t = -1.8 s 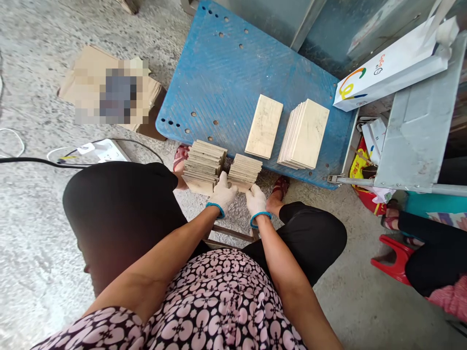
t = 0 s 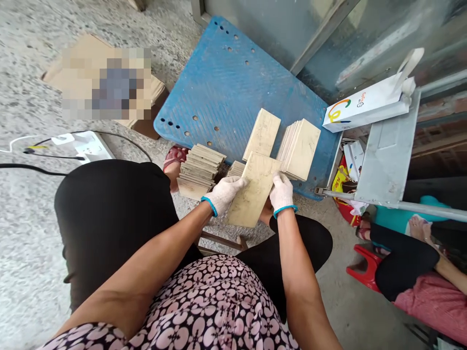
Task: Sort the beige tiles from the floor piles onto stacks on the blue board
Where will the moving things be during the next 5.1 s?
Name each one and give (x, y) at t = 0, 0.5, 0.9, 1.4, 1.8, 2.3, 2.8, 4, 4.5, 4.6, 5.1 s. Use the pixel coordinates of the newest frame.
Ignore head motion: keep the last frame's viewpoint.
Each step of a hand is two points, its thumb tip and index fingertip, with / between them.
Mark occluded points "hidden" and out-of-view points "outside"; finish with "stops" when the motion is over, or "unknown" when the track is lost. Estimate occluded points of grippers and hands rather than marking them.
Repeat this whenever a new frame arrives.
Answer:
beige rectangular tile: (253, 190) (251, 193) (258, 166) (264, 141) (264, 141) (262, 138) stops
beige rectangular tile: hidden hidden hidden hidden hidden hidden (236, 189) (239, 199) (238, 190) (238, 190) (258, 176)
right hand: (276, 173)/(272, 174) (239, 194)/(266, 179) unknown

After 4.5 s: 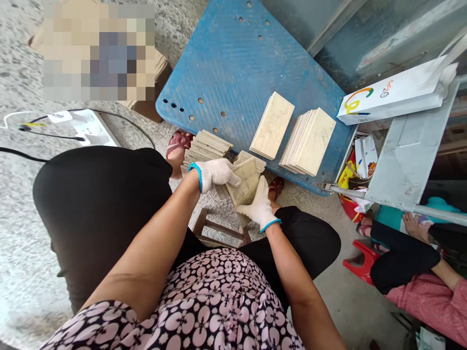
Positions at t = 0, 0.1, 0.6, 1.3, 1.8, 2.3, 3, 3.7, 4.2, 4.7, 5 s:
beige rectangular tile: (244, 182) (244, 182) (266, 168) (276, 128) (273, 127) stops
beige rectangular tile: hidden hidden hidden hidden hidden hidden (243, 178) (240, 191) (233, 190) (242, 180) (243, 177)
left hand: (239, 186)/(241, 186) (240, 186)/(241, 185) (234, 137)/(238, 148) (241, 166)/(235, 157) (240, 167)/(235, 157) (240, 173)/(231, 159) (237, 180)/(230, 165) (229, 196)/(232, 189) (230, 192)/(227, 193) (236, 180)/(232, 182) (246, 174)/(240, 178)
right hand: (236, 209)/(260, 176) (234, 210)/(259, 177) (250, 171)/(278, 156) (264, 123)/(281, 121) (260, 120)/(284, 119) unknown

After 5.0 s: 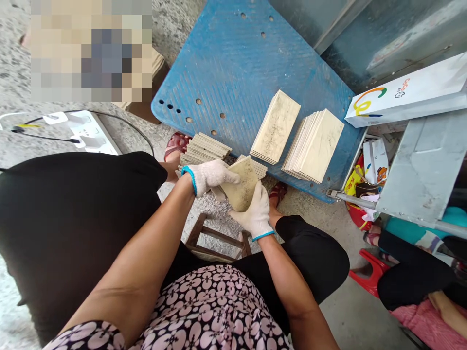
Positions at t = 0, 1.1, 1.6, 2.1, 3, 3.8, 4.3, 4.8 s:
beige rectangular tile: (242, 184) (276, 125) (274, 124) (272, 124) (276, 127) stops
beige rectangular tile: hidden hidden hidden hidden (242, 183) (242, 194) (244, 197) (247, 181)
left hand: (245, 181)/(238, 185) (239, 167)/(244, 163) (240, 167)/(245, 165) (236, 164)/(237, 154) (234, 183)/(229, 167) (229, 192)/(232, 183) (241, 193)/(239, 194) (241, 172)/(237, 173)
right hand: (231, 212)/(259, 181) (268, 123)/(284, 129) (262, 122)/(284, 126) (271, 121)/(287, 127) (254, 190)/(251, 188) (250, 198)/(251, 195) (242, 203)/(260, 189) (229, 208)/(263, 183)

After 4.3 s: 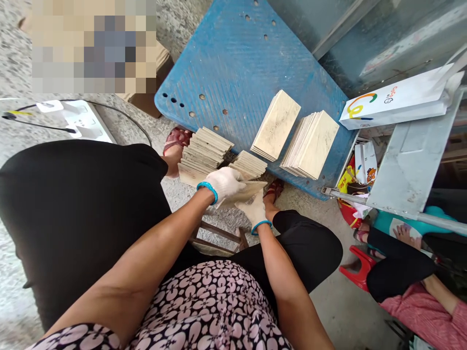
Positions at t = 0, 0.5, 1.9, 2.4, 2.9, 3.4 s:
beige rectangular tile: (244, 192) (249, 175) hidden hidden (276, 124) (276, 124)
left hand: (243, 187)/(240, 188) (245, 165)/(241, 167) (241, 163)/(244, 165) (240, 164)/(243, 162) (238, 171)/(233, 157) (235, 170)/(231, 156)
right hand: (242, 198)/(259, 185) (230, 201)/(264, 178) unknown

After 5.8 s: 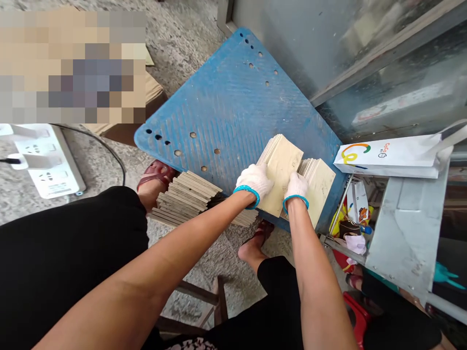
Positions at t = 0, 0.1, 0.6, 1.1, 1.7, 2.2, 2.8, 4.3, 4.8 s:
beige rectangular tile: hidden hidden hidden hidden hidden hidden (233, 231) (233, 231) (224, 245)
left hand: (269, 182)/(264, 173) (269, 179)/(263, 172) (263, 151)/(258, 142) (264, 179)/(254, 162) (266, 188)/(255, 164) (266, 188)/(255, 165) (228, 219)/(222, 196) (218, 233)/(215, 207) (213, 242)/(221, 223)
right hand: (293, 171)/(287, 174) (292, 171)/(286, 174) (289, 170)/(288, 169) (286, 171)/(277, 174) (284, 172)/(276, 174) (283, 174)/(279, 177) (255, 234)/(255, 223) (234, 247)/(243, 230) (233, 248)/(230, 243)

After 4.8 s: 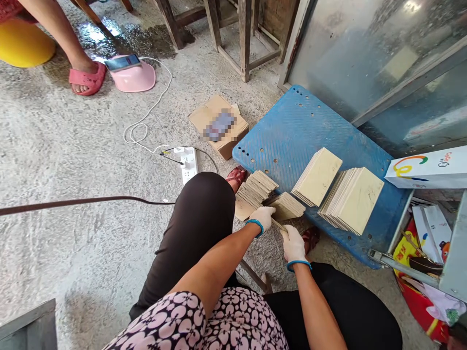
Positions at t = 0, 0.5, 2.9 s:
beige rectangular tile: (278, 226) (288, 239) (322, 177)
left hand: (270, 222)/(275, 211) (290, 223)/(288, 215) (306, 139)/(307, 134)
right hand: (284, 231)/(281, 229) (313, 231)/(311, 232) (313, 179)/(334, 179)

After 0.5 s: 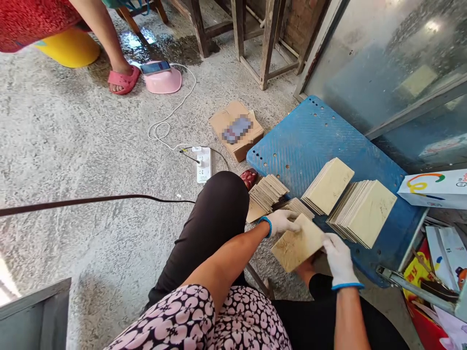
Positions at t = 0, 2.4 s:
beige rectangular tile: (298, 243) (335, 185)
left hand: (299, 228)/(297, 220) (323, 147)/(323, 143)
right hand: (323, 238)/(320, 239) (324, 186)/(346, 189)

